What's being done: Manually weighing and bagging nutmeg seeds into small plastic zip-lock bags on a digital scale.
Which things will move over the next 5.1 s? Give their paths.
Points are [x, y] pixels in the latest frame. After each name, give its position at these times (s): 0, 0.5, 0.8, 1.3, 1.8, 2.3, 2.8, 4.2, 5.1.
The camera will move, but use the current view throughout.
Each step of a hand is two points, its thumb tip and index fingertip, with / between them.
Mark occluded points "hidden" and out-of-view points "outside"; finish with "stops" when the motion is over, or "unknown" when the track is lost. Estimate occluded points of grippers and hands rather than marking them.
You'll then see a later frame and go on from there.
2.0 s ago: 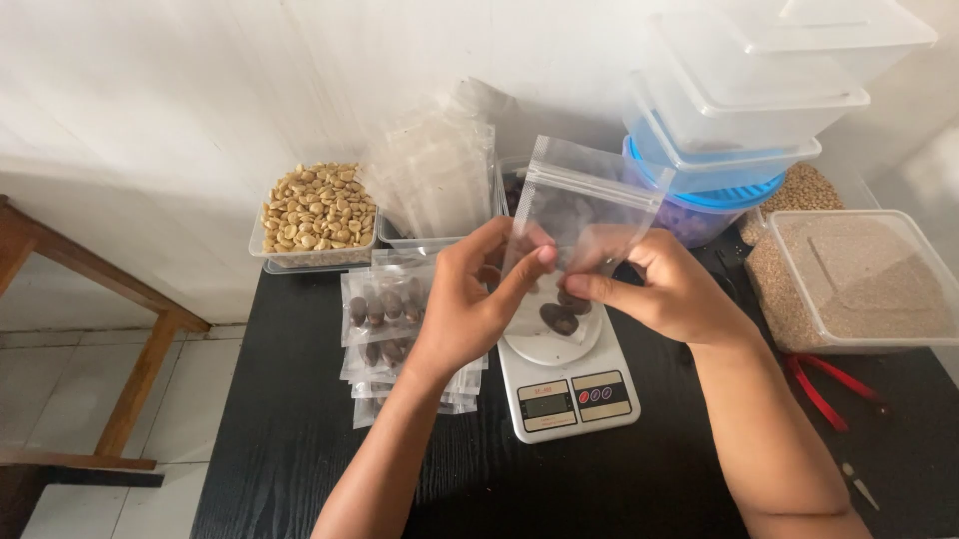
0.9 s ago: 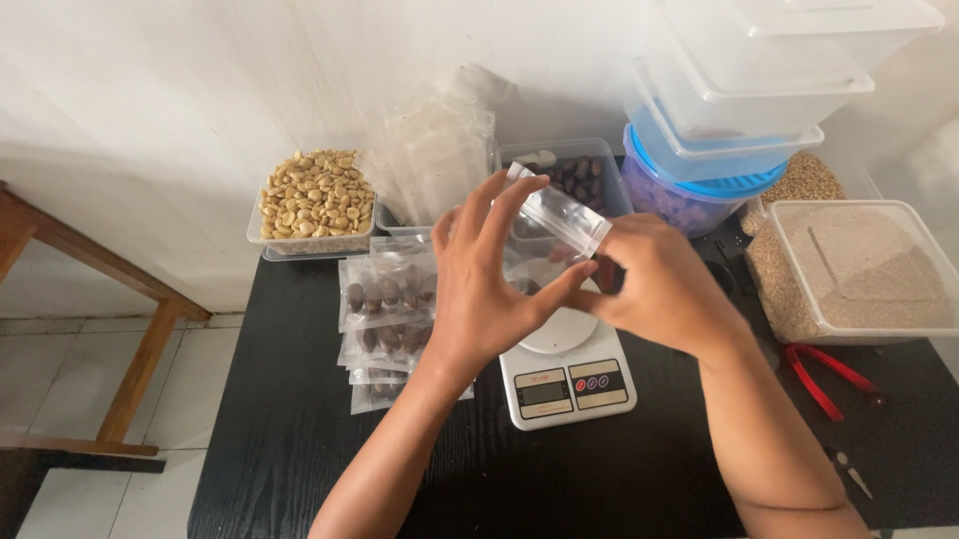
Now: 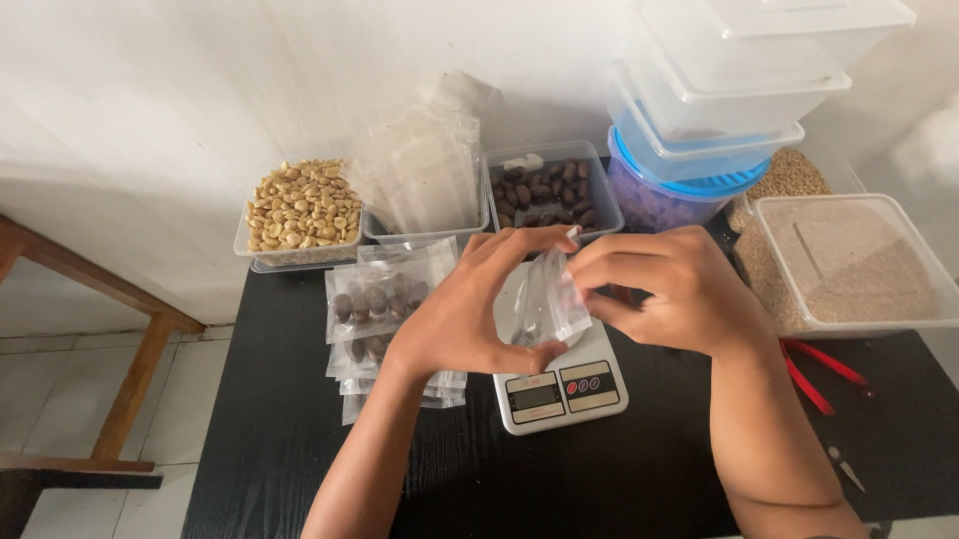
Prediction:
clear zip-lock bag with nutmeg seeds: [548, 299] [547, 294] [525, 291] [478, 224] [480, 224] [478, 220] [477, 220] [468, 219] [504, 243]
handful of dark brown nutmeg seeds: hidden hidden hidden hidden hidden hidden hidden [521, 231] [571, 180]
left hand: [556, 353]/[574, 247] [578, 334]/[575, 229] [562, 323]/[562, 234] [500, 218]/[453, 168] [502, 232]/[450, 175] [504, 228]/[449, 173] [499, 233]/[447, 175] [493, 227]/[438, 168] [538, 265]/[496, 184]
right hand: [572, 287]/[576, 291] [595, 287]/[584, 290] [563, 281]/[564, 303] [520, 209]/[509, 199] [498, 226]/[500, 214] [504, 225]/[511, 214] [502, 224]/[490, 190] [506, 229]/[532, 248] [568, 137]/[563, 165]

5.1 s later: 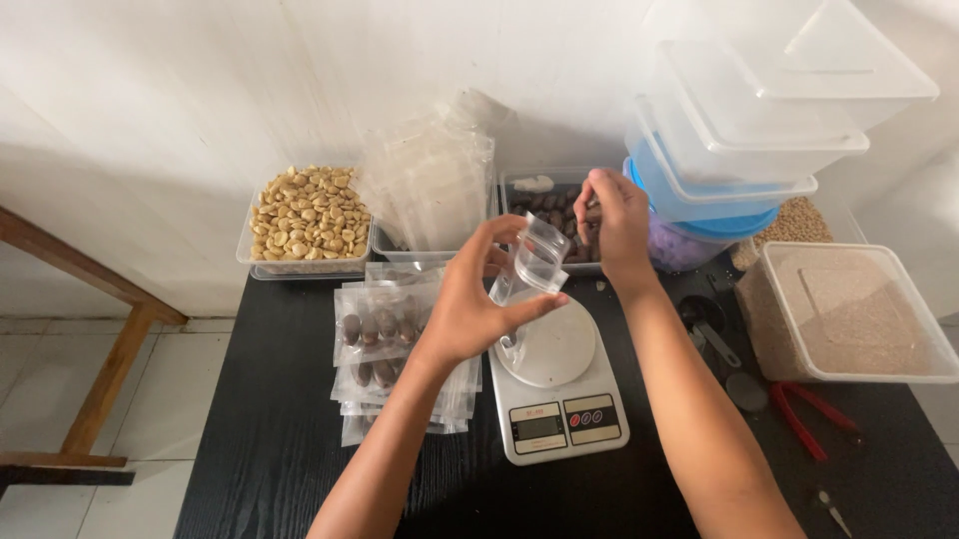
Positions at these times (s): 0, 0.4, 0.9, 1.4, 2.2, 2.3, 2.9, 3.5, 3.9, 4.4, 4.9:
clear zip-lock bag with nutmeg seeds: [529, 281] [569, 307] [566, 310] [567, 308] [564, 294] [565, 292] [557, 281] [539, 287] [552, 327] [531, 305] [527, 298]
handful of dark brown nutmeg seeds: [592, 214] [626, 255] [618, 261] [613, 267] [625, 243] [625, 242] [635, 244] [636, 223] [610, 227] [608, 218] [618, 208]
left hand: [563, 308]/[524, 221] [600, 351]/[575, 254] [599, 351]/[566, 252] [601, 355]/[568, 249] [601, 342]/[557, 237] [599, 341]/[554, 235] [591, 323]/[540, 224] [581, 317]/[516, 245] [608, 347]/[563, 266] [572, 308]/[519, 242] [578, 296]/[523, 230]
right hand: [592, 171]/[585, 199] [658, 186]/[626, 229] [647, 190]/[616, 241] [621, 198]/[601, 251] [594, 223]/[612, 222] [581, 223]/[605, 216] [579, 231]/[580, 237] [627, 248]/[607, 223] [600, 254]/[586, 227] [601, 236]/[585, 215] [620, 224]/[598, 206]

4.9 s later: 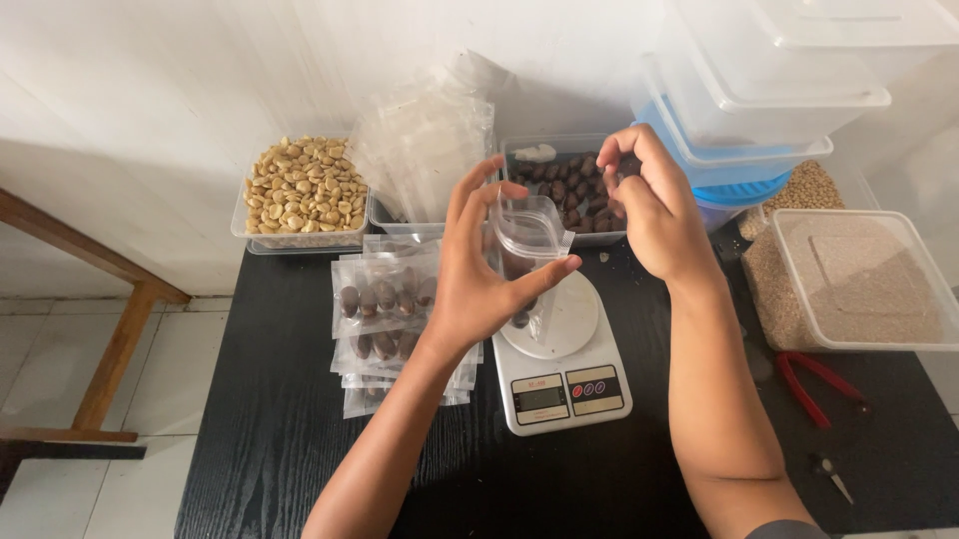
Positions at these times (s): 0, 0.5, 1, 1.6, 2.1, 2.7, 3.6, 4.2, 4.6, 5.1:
clear zip-lock bag with nutmeg seeds: [529, 265] [529, 241] [533, 243] [535, 258] [546, 258] [547, 241] [557, 248] [567, 261] [559, 271] [613, 226]
handful of dark brown nutmeg seeds: [625, 171] [575, 202] [599, 213] [628, 226] [638, 222] [647, 241] [645, 237] [660, 222] [647, 239] hidden
left hand: [581, 262]/[524, 193] [576, 257]/[524, 169] [578, 258]/[526, 185] [580, 285]/[558, 263] [580, 266]/[559, 238] [567, 262]/[544, 238] [531, 225]/[533, 225] [549, 233]/[555, 246] [555, 241]/[561, 256] [568, 284]/[551, 252]
right hand: [626, 188]/[603, 169] [556, 215]/[573, 186] [552, 224]/[551, 193] [563, 215]/[556, 221] [575, 219]/[570, 214] [572, 249]/[554, 204] [576, 252]/[565, 238] [586, 220]/[602, 238] [577, 231]/[578, 249] [662, 186]/[662, 203]

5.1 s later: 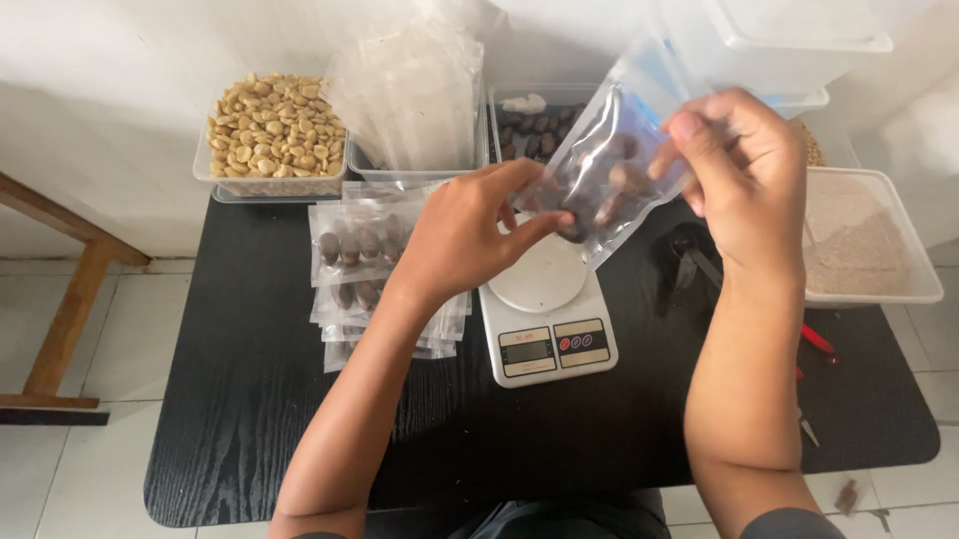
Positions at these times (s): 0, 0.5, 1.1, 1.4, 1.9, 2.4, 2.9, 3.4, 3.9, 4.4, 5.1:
clear zip-lock bag with nutmeg seeds: [617, 162] [590, 195] [548, 200] [553, 205] [557, 227] [549, 247] [554, 244] [552, 244] [551, 245] [567, 230] [599, 218]
left hand: [569, 223]/[549, 192] [570, 261]/[560, 169] [531, 256]/[518, 162] [539, 268]/[522, 168] [551, 293]/[533, 200] [539, 298]/[542, 211] [550, 270]/[543, 206] [546, 273]/[544, 216] [546, 280]/[544, 222] [584, 287]/[570, 167] [612, 270]/[648, 171]
right hand: [672, 116]/[670, 137] [652, 186]/[615, 196] [559, 268]/[546, 253] [600, 221]/[598, 211] [635, 207]/[652, 228] [602, 239]/[611, 253] [616, 237]/[620, 239] [615, 238]/[617, 242] [607, 248]/[606, 252] [608, 230]/[605, 239] [626, 221]/[627, 248]

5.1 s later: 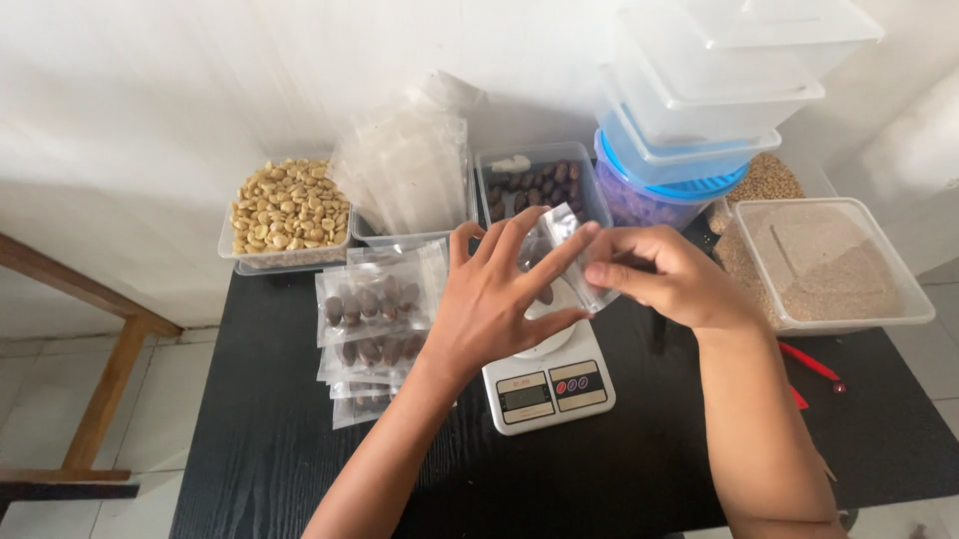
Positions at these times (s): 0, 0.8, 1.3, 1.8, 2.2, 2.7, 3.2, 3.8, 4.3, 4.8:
clear zip-lock bag with nutmeg seeds: [557, 266] [569, 286] [567, 302] [570, 298] [569, 287] [558, 272] [571, 281] [563, 287] [562, 311] [542, 290]
left hand: [580, 312]/[590, 224] [571, 322]/[595, 256] [586, 343]/[577, 288] [586, 325]/[577, 251] [583, 308]/[566, 245] [597, 296]/[553, 234] [577, 297]/[561, 238] [605, 319]/[555, 228] [567, 273]/[545, 296] [527, 249]/[506, 283]
right hand: [582, 267]/[586, 291] [587, 274]/[549, 261] [573, 290]/[574, 300] [641, 272]/[635, 245] [599, 262]/[599, 221] [586, 271]/[586, 261] [565, 296]/[572, 274] [572, 285]/[573, 283] [577, 284]/[591, 245] [593, 269]/[590, 275]

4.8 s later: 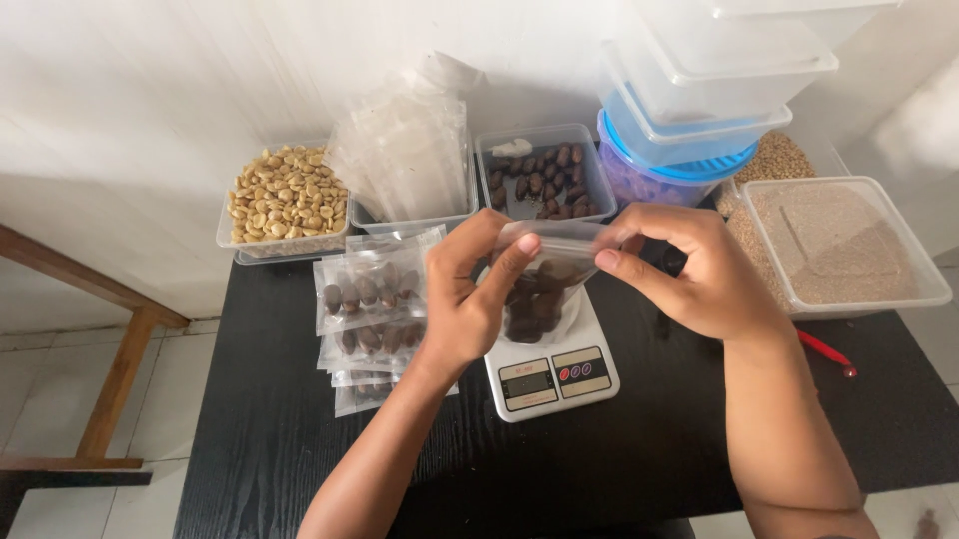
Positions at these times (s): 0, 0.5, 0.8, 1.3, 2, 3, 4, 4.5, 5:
clear zip-lock bag with nutmeg seeds: [545, 279] [554, 275] [547, 280] [557, 231] [550, 267] [540, 281] [559, 277] [577, 290] [599, 308]
left hand: [529, 236]/[509, 271] [528, 228]/[543, 266] [534, 233]/[539, 273] [558, 278]/[541, 231] [527, 318]/[527, 239] [530, 310]/[522, 256] [573, 315]/[574, 223] [590, 327]/[631, 262] [596, 337]/[641, 287]
right hand: [599, 256]/[595, 262] [601, 237]/[593, 248] [574, 259]/[569, 271] [622, 196]/[614, 207] [599, 261]/[596, 261] [597, 271]/[603, 273] [602, 273]/[589, 276] [619, 293]/[626, 311] [638, 298]/[609, 309]

